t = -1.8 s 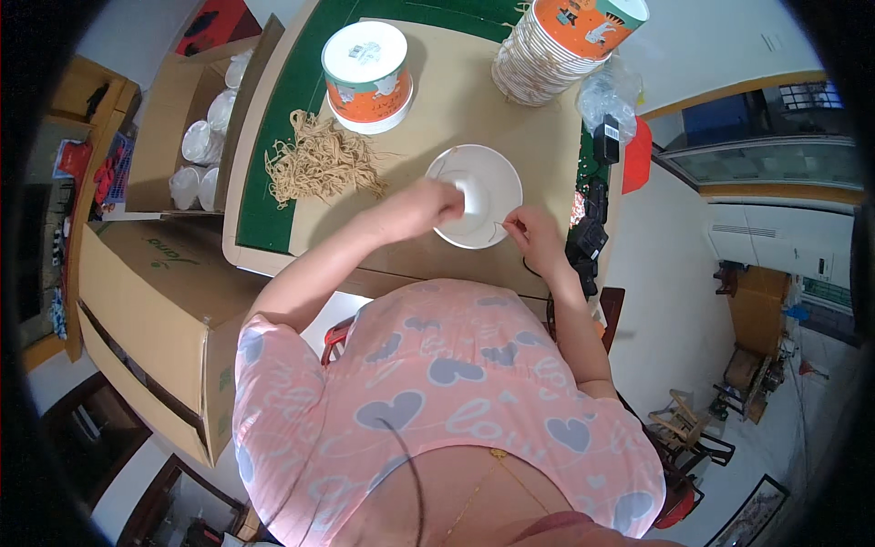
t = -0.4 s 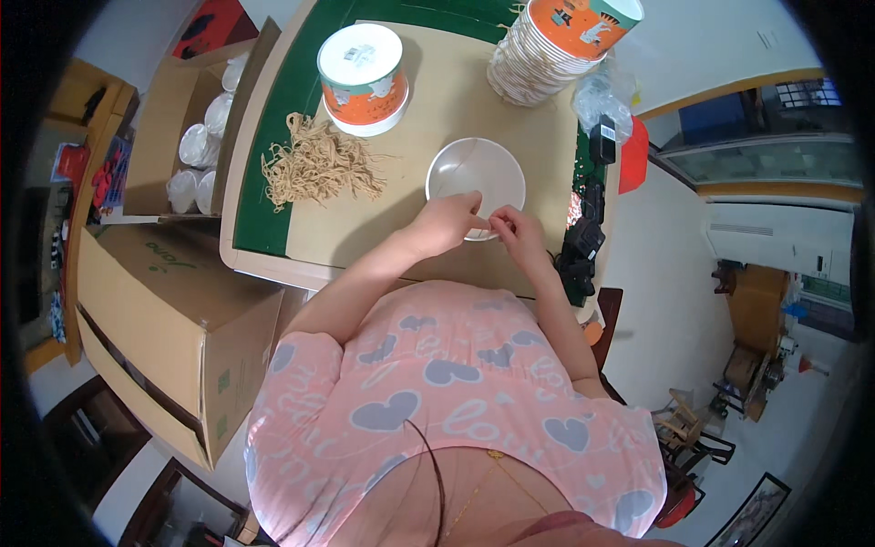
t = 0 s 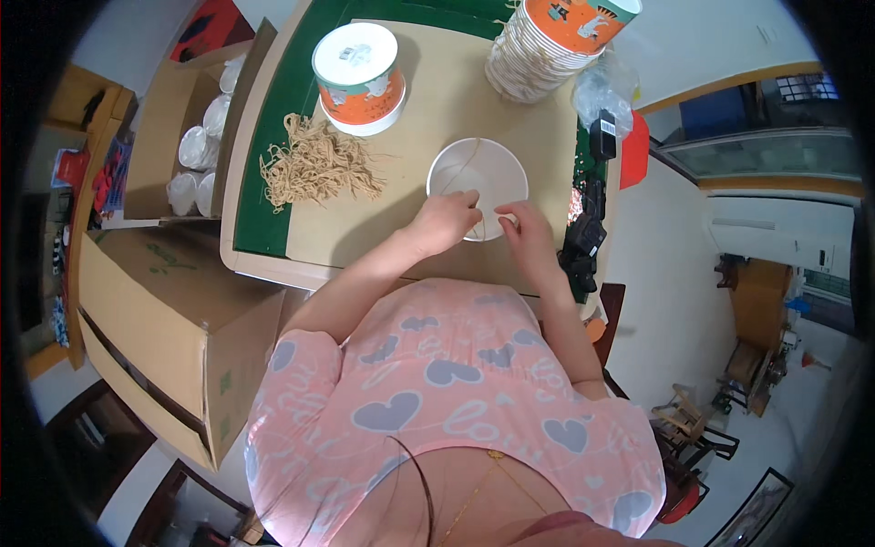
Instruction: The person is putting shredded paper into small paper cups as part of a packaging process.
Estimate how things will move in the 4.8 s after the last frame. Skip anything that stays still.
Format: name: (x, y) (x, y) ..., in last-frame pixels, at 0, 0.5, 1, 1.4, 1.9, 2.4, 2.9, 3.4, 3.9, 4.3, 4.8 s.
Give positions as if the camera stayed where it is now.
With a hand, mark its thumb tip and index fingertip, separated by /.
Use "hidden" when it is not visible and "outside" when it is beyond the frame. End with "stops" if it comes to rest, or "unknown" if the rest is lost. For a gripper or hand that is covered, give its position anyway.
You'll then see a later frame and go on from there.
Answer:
orange and green paper cup with white interior: (477, 187) (477, 191) (476, 191) (476, 193) (476, 183) (454, 181) (447, 183) stops
tan paper string: (462, 170) (463, 167) (463, 170) (461, 173) (453, 168) (434, 180) (426, 183) (424, 179) stops
left hand: (471, 223)/(469, 220) (475, 224)/(474, 221) (475, 230)/(476, 226) (469, 233)/(470, 228) (485, 228)/(483, 222) (485, 211)/(487, 218) (479, 208)/(481, 215) (475, 214)/(475, 211) (474, 209)/(477, 202) (468, 207)/(469, 204) (461, 206)/(462, 202)
right hand: (504, 218)/(503, 216) (482, 230)/(472, 224) (478, 227)/(476, 224) (473, 237)/(472, 233) (494, 221)/(495, 218) (493, 219)/(493, 216) (491, 225)/(489, 210) (489, 216)/(491, 214) (486, 213)/(490, 211) (481, 215)/(486, 206) (474, 214)/(476, 209)

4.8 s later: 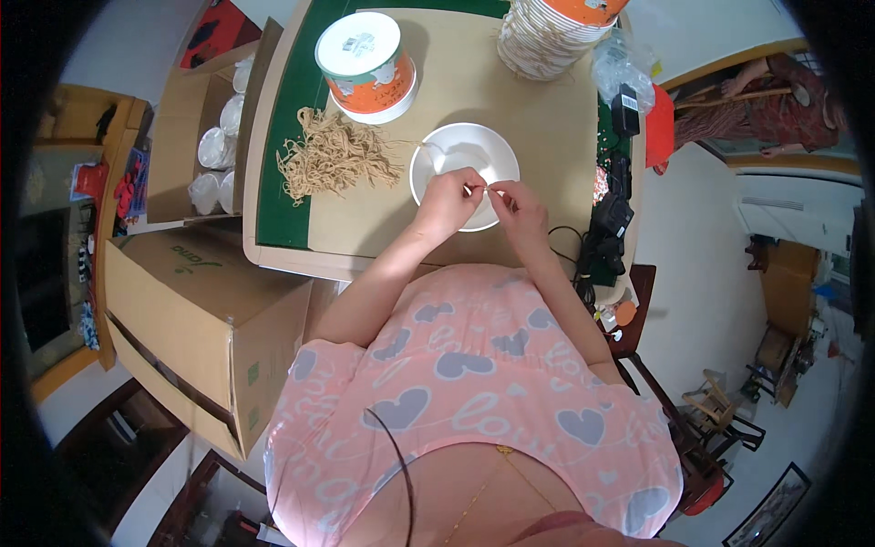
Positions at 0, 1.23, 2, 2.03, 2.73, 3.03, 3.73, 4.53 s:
orange and green paper cup with white interior: (465, 171) (461, 172) (457, 182) (457, 182) (483, 206) (481, 215) outside (591, 3)
tan paper string: (435, 164) (432, 163) (425, 183) (425, 183) (488, 154) hidden hidden hidden
left hand: (480, 188)/(481, 185) (492, 185)/(489, 182) (514, 186)/(511, 197) (515, 187)/(512, 198) (451, 157)/(452, 159) (446, 182)/(443, 203) outside outside
right hand: (494, 196)/(496, 191) (501, 193)/(504, 188) (521, 200)/(526, 197) (521, 200)/(527, 197) (534, 164)/(530, 161) (517, 192)/(515, 206) outside outside

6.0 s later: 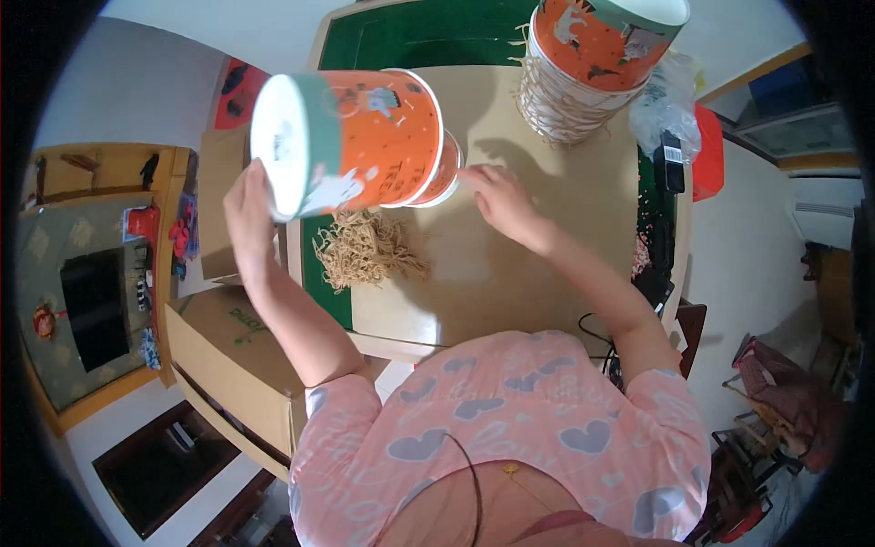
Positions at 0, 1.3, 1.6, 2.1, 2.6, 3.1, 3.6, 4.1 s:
orange and green paper cup with white interior: (350, 144) (514, 287) (514, 287) (514, 287) (514, 287) (514, 287) (515, 277) (507, 242)
tan paper string: hidden hidden (367, 263) (349, 313) (424, 327) (487, 336) (505, 327) (525, 289)
left hand: (253, 165)/(274, 164) (373, 274)/(373, 274) (374, 267)/(369, 265) (338, 302)/(344, 301) (478, 361)/(478, 354) (463, 334)/(467, 330) (466, 303)/(478, 298) (513, 290)/(516, 285)
right hand: (479, 196)/(456, 177) (583, 272)/(594, 247) (603, 281)/(609, 259) (506, 343)/(491, 333) (479, 348)/(469, 345) (503, 347)/(499, 348) (509, 331)/(507, 332) (530, 294)/(530, 295)

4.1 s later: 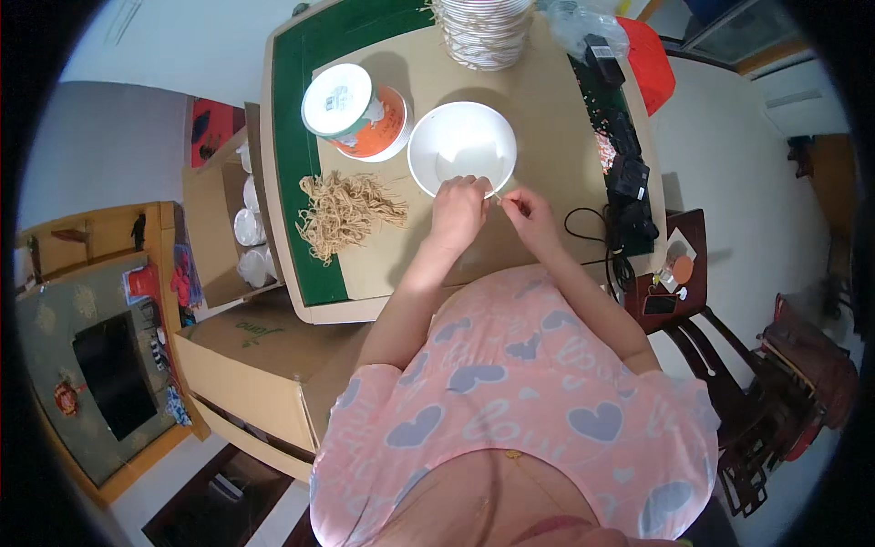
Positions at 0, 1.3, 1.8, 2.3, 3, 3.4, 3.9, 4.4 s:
orange and green paper cup with white interior: (462, 152) (470, 151) (472, 153) (461, 173) (434, 186) (421, 201) stops
tan paper string: (498, 200) (503, 202) (497, 188) (509, 204) (505, 192) (514, 191) (514, 193) (518, 198)
left hand: (484, 200)/(485, 194) (479, 197)/(488, 181) (478, 198)/(492, 175) (499, 203)/(505, 197) (499, 197)/(496, 192) (507, 194)/(488, 165) (505, 188)/(491, 163) (510, 193)/(505, 199)
right hand: (503, 202)/(504, 205) (507, 208)/(509, 207) (497, 192)/(501, 191) (508, 207)/(510, 205) (511, 200)/(508, 168) (516, 194)/(512, 165) (515, 194)/(515, 175) (526, 196)/(526, 194)

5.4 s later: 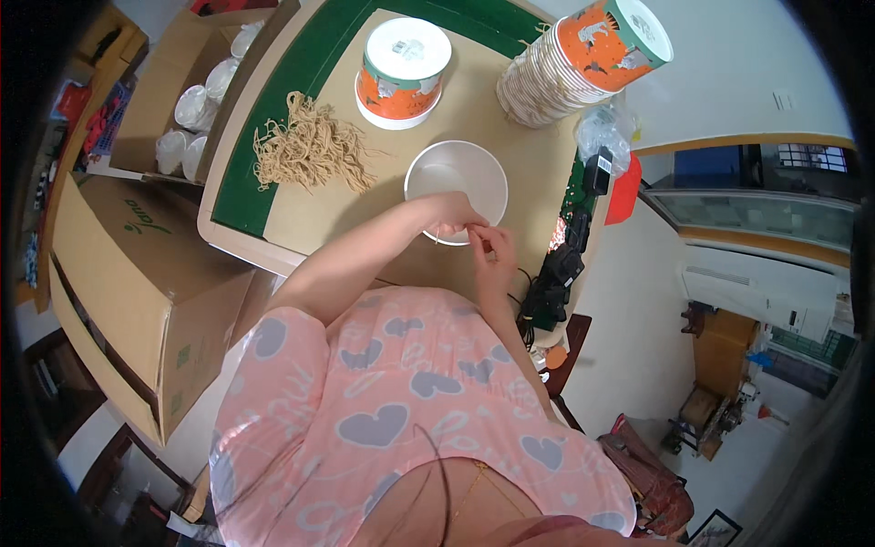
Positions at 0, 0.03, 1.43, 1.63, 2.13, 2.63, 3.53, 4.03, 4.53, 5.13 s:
tan paper string: (458, 231) (458, 232) (479, 239) (477, 238) stops
left hand: (481, 222)/(469, 234) (481, 223)/(471, 234) (476, 233)/(471, 231) (476, 233)/(470, 231) (473, 232)/(469, 228) (475, 236)/(473, 232) (469, 231)/(467, 226) (466, 228)/(463, 225) (465, 228)/(462, 225) (470, 236)/(465, 234)

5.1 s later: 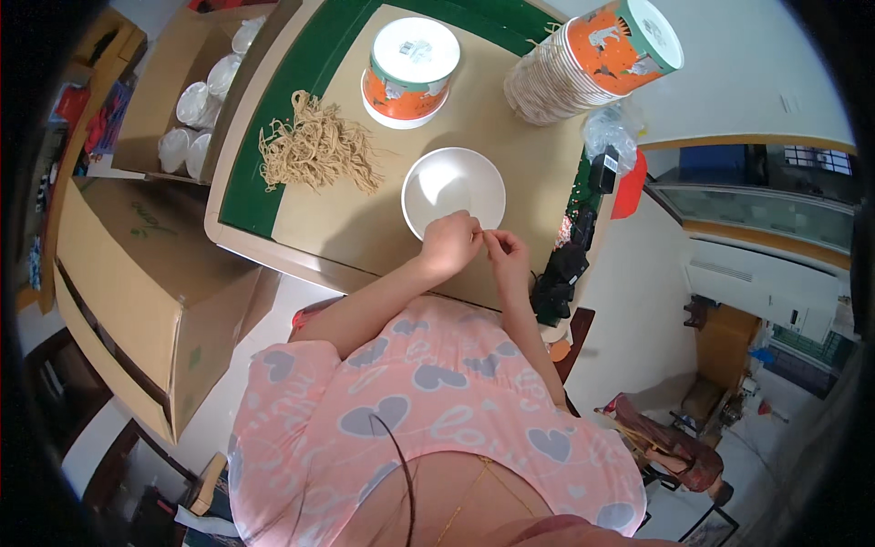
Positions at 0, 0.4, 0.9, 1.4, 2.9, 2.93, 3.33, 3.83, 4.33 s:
tan paper string: (483, 232) (474, 222) (469, 222) (474, 217) (462, 223) (462, 223) (457, 214) stops
left hand: (478, 236)/(474, 234) (466, 225)/(463, 220) (462, 223)/(461, 219) (464, 219)/(462, 217) (459, 225)/(461, 217) (459, 225)/(460, 218) (454, 217)/(457, 203) (455, 211)/(453, 210) (458, 202)/(453, 202)
right hand: (485, 235)/(483, 235) (474, 235)/(480, 224) (472, 225)/(478, 224) (473, 223)/(477, 221) (466, 228)/(471, 227) (466, 229)/(471, 227) (464, 224)/(469, 223) stops

